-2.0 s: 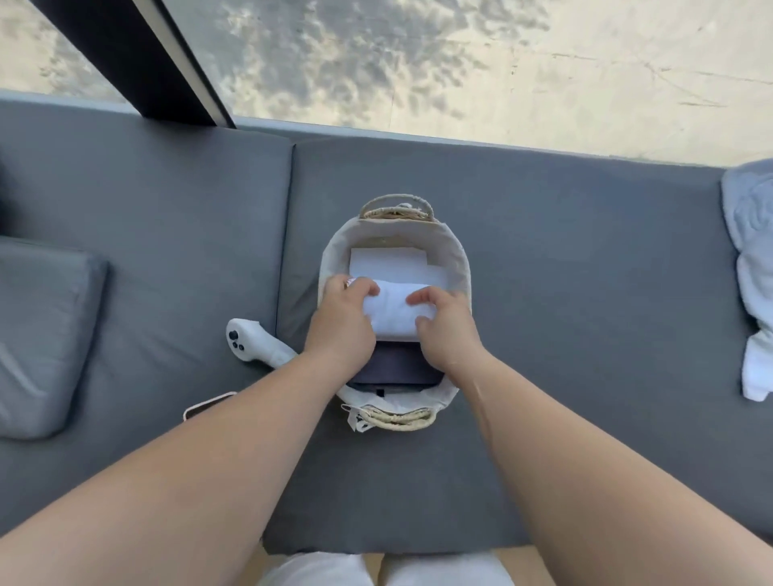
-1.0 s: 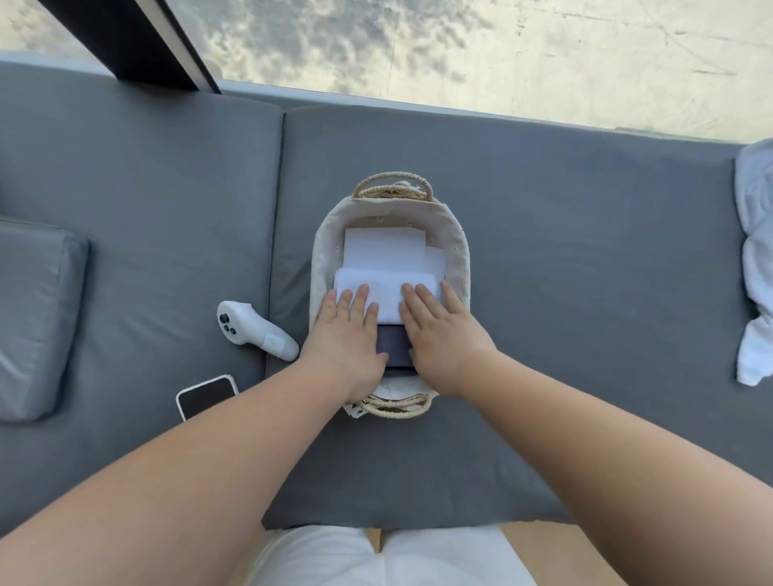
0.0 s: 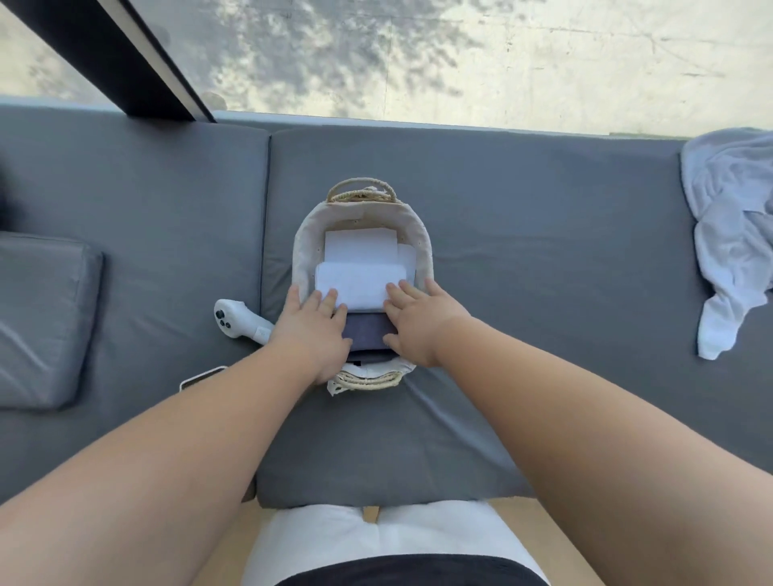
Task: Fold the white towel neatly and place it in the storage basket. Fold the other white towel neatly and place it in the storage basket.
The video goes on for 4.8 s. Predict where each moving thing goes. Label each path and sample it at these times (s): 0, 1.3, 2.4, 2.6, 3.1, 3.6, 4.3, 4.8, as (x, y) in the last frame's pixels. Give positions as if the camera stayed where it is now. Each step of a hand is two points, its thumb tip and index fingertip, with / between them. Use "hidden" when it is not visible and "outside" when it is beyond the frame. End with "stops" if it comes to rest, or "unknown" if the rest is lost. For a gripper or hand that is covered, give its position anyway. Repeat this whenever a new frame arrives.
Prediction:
white towel: (732, 236) (732, 236) (732, 236) (732, 236) outside outside outside outside
left hand: (349, 332)/(344, 295) outside outside outside/(739, 294) outside outside outside outside
right hand: (387, 330)/(388, 293) outside outside outside outside outside outside outside

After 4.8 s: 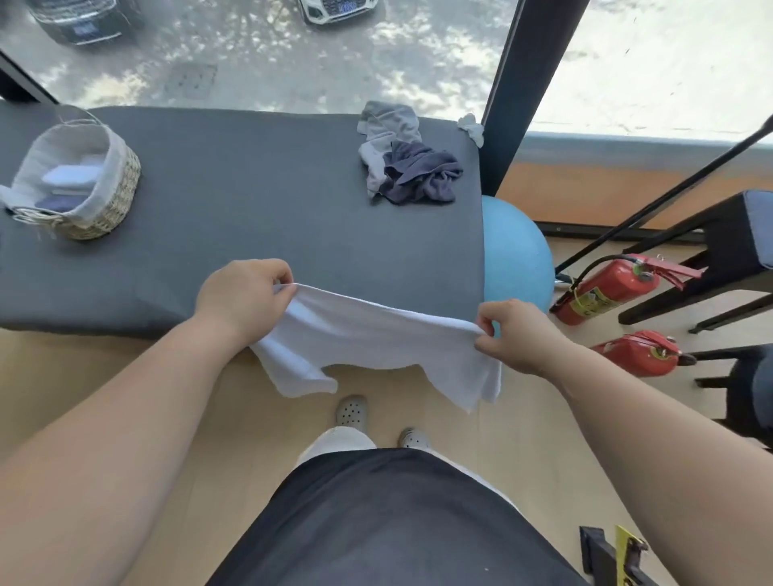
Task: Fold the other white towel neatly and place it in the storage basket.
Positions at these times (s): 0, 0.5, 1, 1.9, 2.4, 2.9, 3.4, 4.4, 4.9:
white towel: (380, 338) (341, 331) (338, 320) (361, 281) (342, 275) (352, 268) (355, 264) (356, 268) (381, 275)
left hand: (290, 278)/(286, 288) (263, 290)/(261, 300) (267, 274)/(262, 281) (349, 236)/(341, 215) (422, 271)/(413, 238) (436, 265)/(422, 227) (437, 267)/(426, 231) (409, 282)/(397, 249) (284, 273)/(266, 258)
right hand: (484, 340)/(495, 337) (428, 340)/(432, 331) (433, 287)/(430, 293) (430, 219)/(443, 209) (449, 243)/(449, 238) (448, 252)/(463, 232) (454, 302)/(460, 283) (412, 281)/(424, 261) (311, 273)/(319, 249)

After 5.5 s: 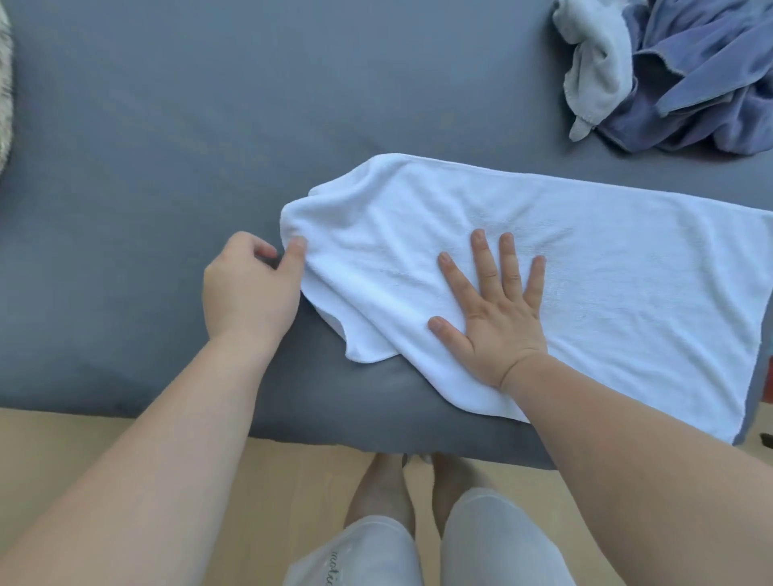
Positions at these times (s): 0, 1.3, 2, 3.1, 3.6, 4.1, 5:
white towel: (531, 296) (503, 295) (471, 284) (546, 306) (634, 314) (621, 313) (642, 310)
left hand: (293, 234)/(277, 258) (272, 355)/(265, 358) (266, 353)/(254, 362) (424, 396)/(429, 388) (651, 429)/(655, 408) (647, 413)/(647, 398) (750, 413)/(716, 401)
right hand: (432, 313)/(447, 253) (259, 227)/(278, 190) (248, 180)/(290, 136) (447, 195)/(439, 183) (721, 215)/(682, 195) (690, 247)/(680, 215) (750, 277)/(754, 252)

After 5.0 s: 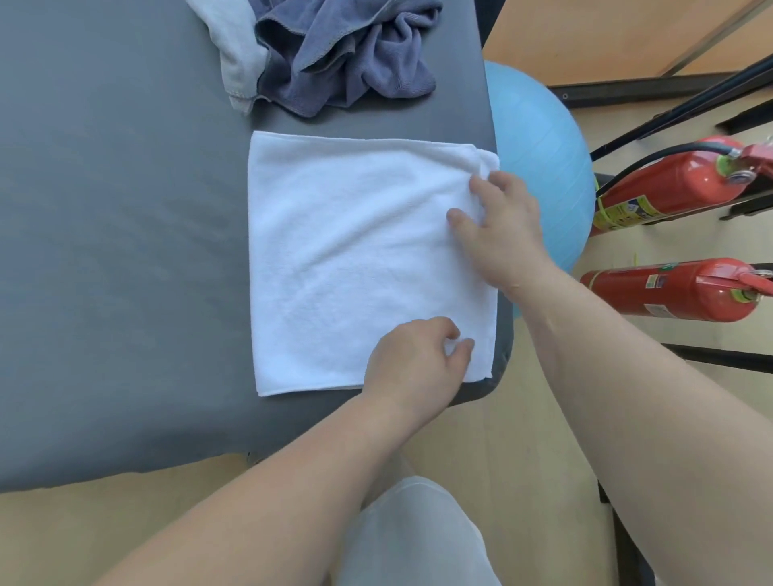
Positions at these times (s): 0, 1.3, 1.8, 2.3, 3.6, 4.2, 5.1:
white towel: (372, 263) (326, 266) (127, 310) (132, 308) (149, 305) (141, 304) (178, 300)
left hand: (466, 337)/(455, 333) (217, 383)/(243, 358) (23, 460)/(29, 442) (269, 420)/(238, 409) (268, 407)/(264, 416) (159, 319)/(154, 292) (110, 198)/(86, 167)
right hand: (452, 209)/(468, 185) (174, 231)/(218, 181) outside (233, 236)/(228, 211) (262, 251)/(250, 202) (186, 259)/(196, 200) (225, 184)/(222, 156)

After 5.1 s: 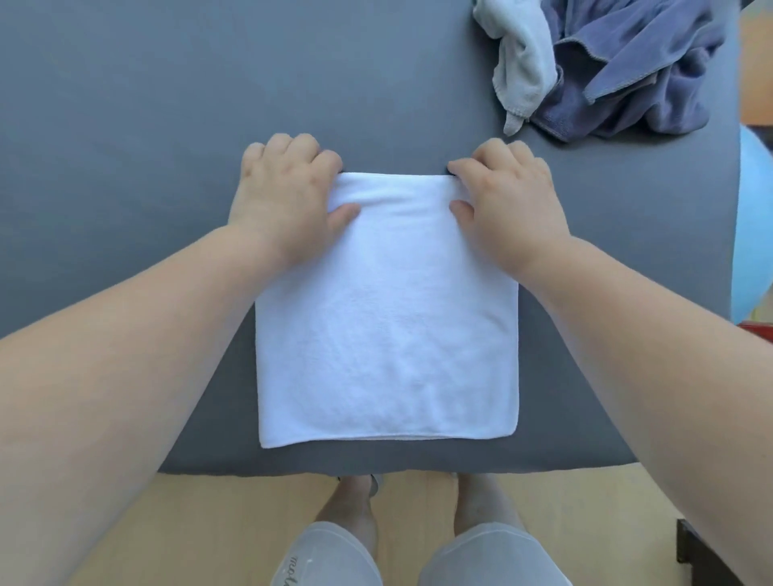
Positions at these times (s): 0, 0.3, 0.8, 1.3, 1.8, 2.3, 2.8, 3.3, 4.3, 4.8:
white towel: (389, 308) (387, 307) (386, 287) (387, 339) (382, 349) (383, 355) (382, 347) (383, 347) (373, 351) (405, 364)
left hand: (354, 200)/(331, 166) (322, 186)/(309, 175) (276, 158)/(276, 160) (249, 356)/(266, 355) (247, 409)/(268, 406) (288, 391)/(280, 402) (348, 363)/(303, 294) (348, 368)/(297, 293) (275, 335)/(259, 316) (334, 340)/(324, 324)
right hand: (462, 199)/(459, 171) (456, 188)/(459, 176) (481, 171)/(474, 163) (500, 342)/(488, 341) (506, 396)/(491, 399) (473, 400)/(494, 395) (371, 356)/(390, 291) (408, 359)/(455, 283) (344, 346)/(389, 280) (368, 347)/(402, 279)

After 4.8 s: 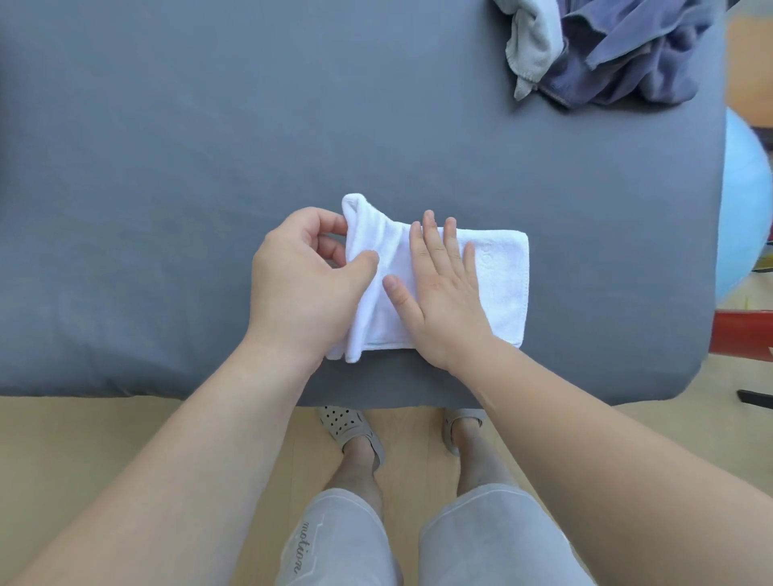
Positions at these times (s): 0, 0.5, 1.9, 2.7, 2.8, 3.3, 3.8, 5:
white towel: (423, 285) (470, 281) (471, 289) (465, 320) (466, 304) (463, 276) (449, 284) (454, 295)
left hand: (365, 251)/(357, 234) (518, 268)/(506, 258) (470, 308)/(402, 237) (448, 312)/(430, 281) (439, 284)/(432, 264) (437, 283)/(440, 242) (437, 345)/(428, 273) (450, 302)/(435, 232)
right hand: (390, 274)/(419, 223) (534, 264)/(525, 239) (493, 313)/(496, 257) (478, 309)/(489, 275) (479, 286)/(495, 260) (509, 277)/(485, 247) (452, 359)/(471, 289) (476, 316)/(460, 267)

